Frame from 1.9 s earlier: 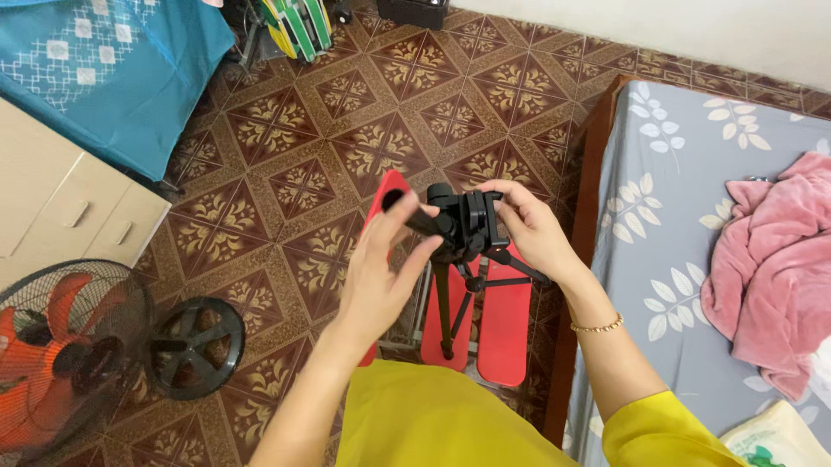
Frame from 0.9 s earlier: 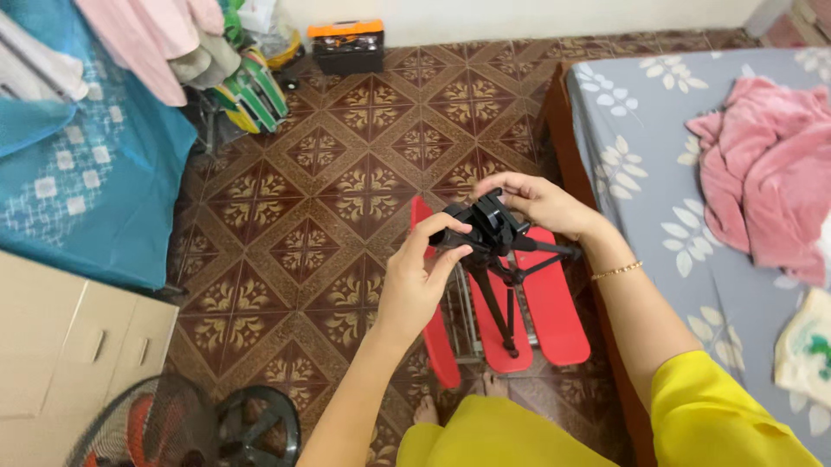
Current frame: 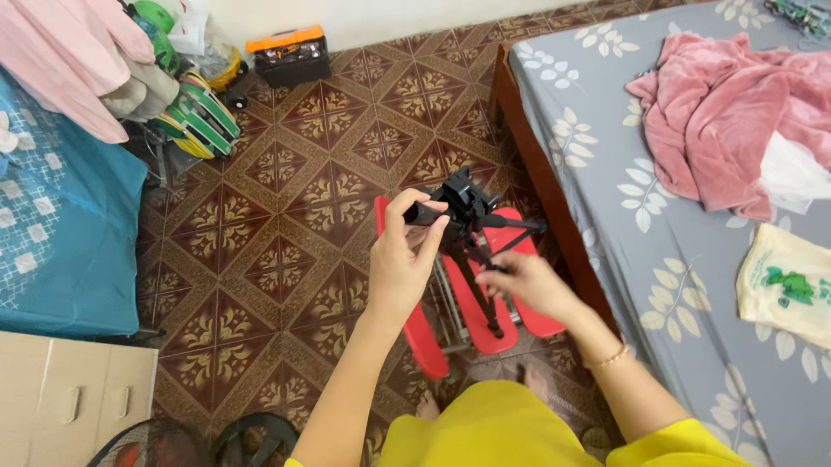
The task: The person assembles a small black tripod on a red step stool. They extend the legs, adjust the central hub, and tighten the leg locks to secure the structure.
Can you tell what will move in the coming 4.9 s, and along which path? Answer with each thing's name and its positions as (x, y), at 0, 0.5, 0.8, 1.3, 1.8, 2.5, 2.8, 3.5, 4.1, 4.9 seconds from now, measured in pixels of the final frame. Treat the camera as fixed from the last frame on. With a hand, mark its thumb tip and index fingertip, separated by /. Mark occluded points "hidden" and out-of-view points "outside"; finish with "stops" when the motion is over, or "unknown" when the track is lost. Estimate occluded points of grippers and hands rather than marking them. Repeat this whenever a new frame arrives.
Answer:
small black tripod: (460, 231) (487, 210) (503, 200) (516, 191) (492, 202) (488, 207) (494, 210) (501, 192) (487, 209) (421, 255)
left hand: (443, 222)/(422, 195) (478, 186)/(452, 166) (497, 175)/(469, 157) (498, 172)/(470, 156) (480, 191)/(453, 173) (479, 197)/(451, 174) (495, 184)/(469, 152) (506, 205)/(449, 170) (500, 233)/(452, 200) (405, 260)/(381, 233)
right hand: (485, 278)/(487, 275) (493, 266)/(505, 270) (510, 248)/(528, 251) (515, 237)/(526, 253) (525, 224)/(538, 243) (528, 216)/(549, 238) (522, 244)/(511, 264) (520, 226)/(529, 245) (516, 231)/(532, 249) (446, 293)/(463, 317)

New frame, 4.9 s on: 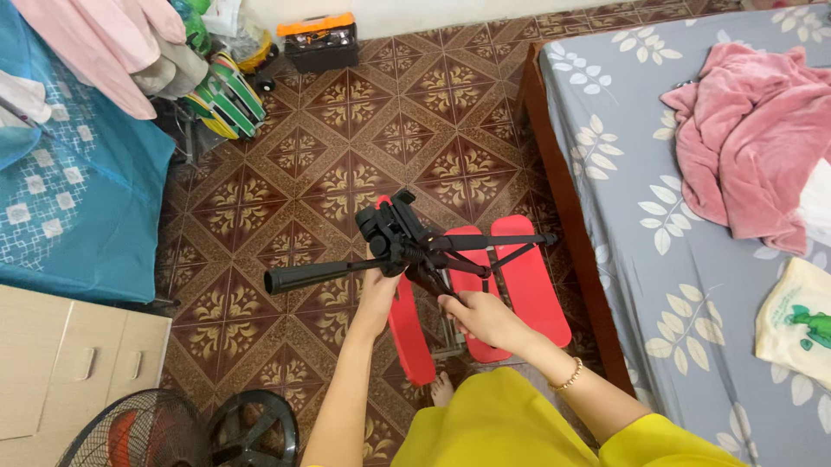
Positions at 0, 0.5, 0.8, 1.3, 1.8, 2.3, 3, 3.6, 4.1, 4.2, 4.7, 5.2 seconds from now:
small black tripod: (421, 257) (441, 244) (468, 226) (485, 210) (498, 218) (483, 219) (480, 229) (471, 229) (497, 223) (493, 227) (468, 229) (449, 234)
left hand: (404, 260)/(384, 231) (435, 252)/(427, 242) (459, 234)/(450, 222) (487, 211)/(468, 188) (497, 219)/(438, 165) (414, 205)/(404, 196) (440, 280)/(445, 276) (463, 267)/(447, 264) (432, 270)/(416, 258) (424, 261)/(409, 245) (458, 196)/(441, 175) (417, 207)/(400, 190)
right hand: (441, 298)/(457, 323) (453, 305)/(491, 304) (475, 280)/(504, 266) (531, 219)/(534, 245) (503, 253)/(507, 280) (489, 263)/(488, 284) (504, 254)/(501, 277) (514, 251)/(515, 272) (516, 244)/(518, 268) (497, 259)/(500, 282) (475, 270)/(473, 291) (484, 281)/(481, 279)

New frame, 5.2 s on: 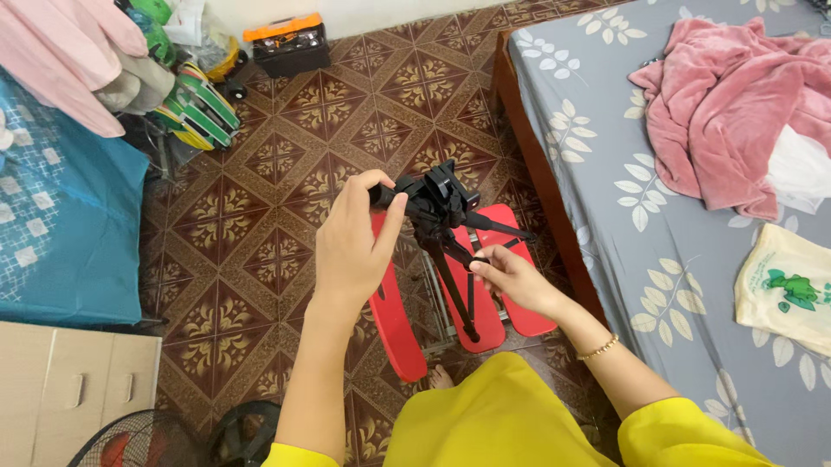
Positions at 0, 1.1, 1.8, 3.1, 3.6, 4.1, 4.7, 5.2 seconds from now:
small black tripod: (435, 223) (474, 206) (489, 199) (428, 234) stops
left hand: (401, 199)/(383, 185) (462, 156)/(438, 150) (429, 201)/(408, 202) (374, 280)/(387, 273) (373, 282)/(386, 275) (404, 262)/(392, 265) (394, 267)/(386, 268) (391, 267)/(379, 268)
right hand: (474, 266)/(471, 265) (497, 219)/(493, 221) (513, 227)/(511, 242) (436, 275)/(453, 290) (454, 264)/(456, 256) (462, 252)/(459, 238) (442, 287)/(448, 280) (457, 251)/(464, 269)

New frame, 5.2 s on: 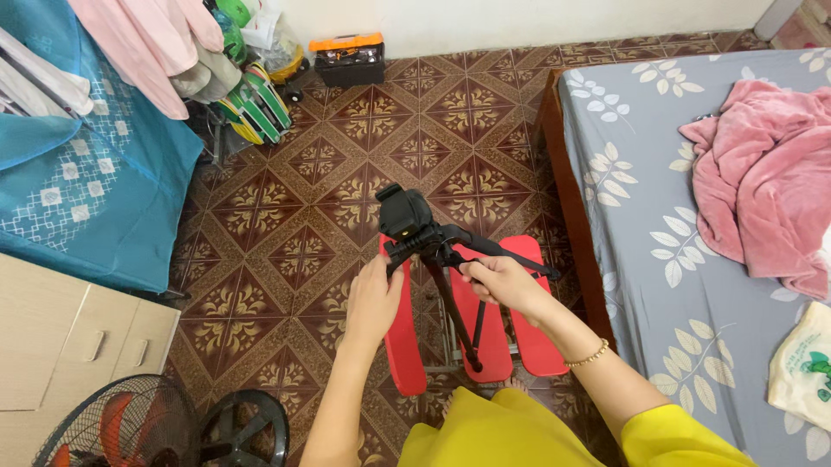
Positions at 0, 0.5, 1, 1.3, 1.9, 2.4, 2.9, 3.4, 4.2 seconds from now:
small black tripod: (435, 244) (437, 239) (445, 239) (456, 239) (462, 238) (448, 237) (448, 235) (453, 234) (442, 237)
left hand: (399, 269)/(388, 269) (390, 261)/(379, 261) (395, 254)/(384, 256) (402, 244)/(388, 247) (407, 241)/(390, 242) (401, 243)/(389, 239) (383, 233)/(359, 235) (435, 235)/(432, 223) (420, 230)/(421, 249)
right hand: (466, 266)/(471, 284) (437, 289)/(443, 307) (474, 278)/(475, 294) (448, 271)/(463, 294) (449, 280)/(465, 302) (472, 282)/(484, 301) (461, 289)/(480, 306) (466, 255)/(483, 279) (482, 248)/(489, 277)

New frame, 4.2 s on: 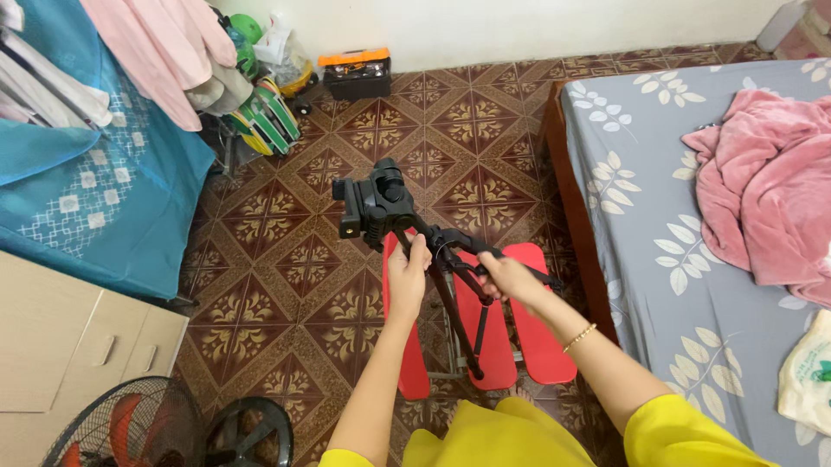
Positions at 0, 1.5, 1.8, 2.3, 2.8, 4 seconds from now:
small black tripod: (441, 244) (465, 243) (459, 242) (460, 241) (465, 239) (454, 241)
left hand: (420, 237)/(421, 255) (389, 195)/(370, 186) (379, 198)/(357, 194) (410, 229)/(402, 223) (444, 224)/(441, 229) (450, 219)/(460, 228)
right hand: (482, 255)/(489, 284) (515, 243)/(526, 264) (496, 259)/(503, 278) (488, 267)/(477, 283) (469, 263)/(473, 284) (462, 294)/(473, 289)

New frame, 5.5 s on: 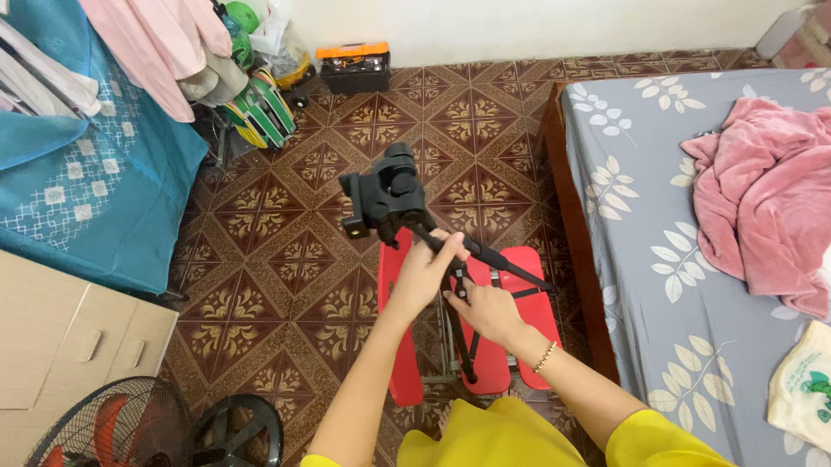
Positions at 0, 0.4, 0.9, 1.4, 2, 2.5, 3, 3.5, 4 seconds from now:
small black tripod: (444, 244) (451, 247) (452, 249) (462, 246) (485, 235) (485, 233) (501, 247) (494, 244) (501, 239)
left hand: (458, 237)/(460, 252) (419, 247)/(409, 262) (390, 250)/(374, 246) (371, 207)/(350, 201) (399, 170)/(401, 162) (488, 159)/(471, 120) (559, 107)/(565, 94) (532, 113)/(533, 99) (533, 119)/(534, 104)
right hand: (450, 297)/(472, 295) (485, 280)/(495, 272) (498, 262)/(488, 260) (485, 273)/(486, 263) (509, 132)/(503, 103) (511, 146)/(484, 146) (533, 176)/(512, 159) (534, 179)/(516, 163) (484, 286)/(490, 266)

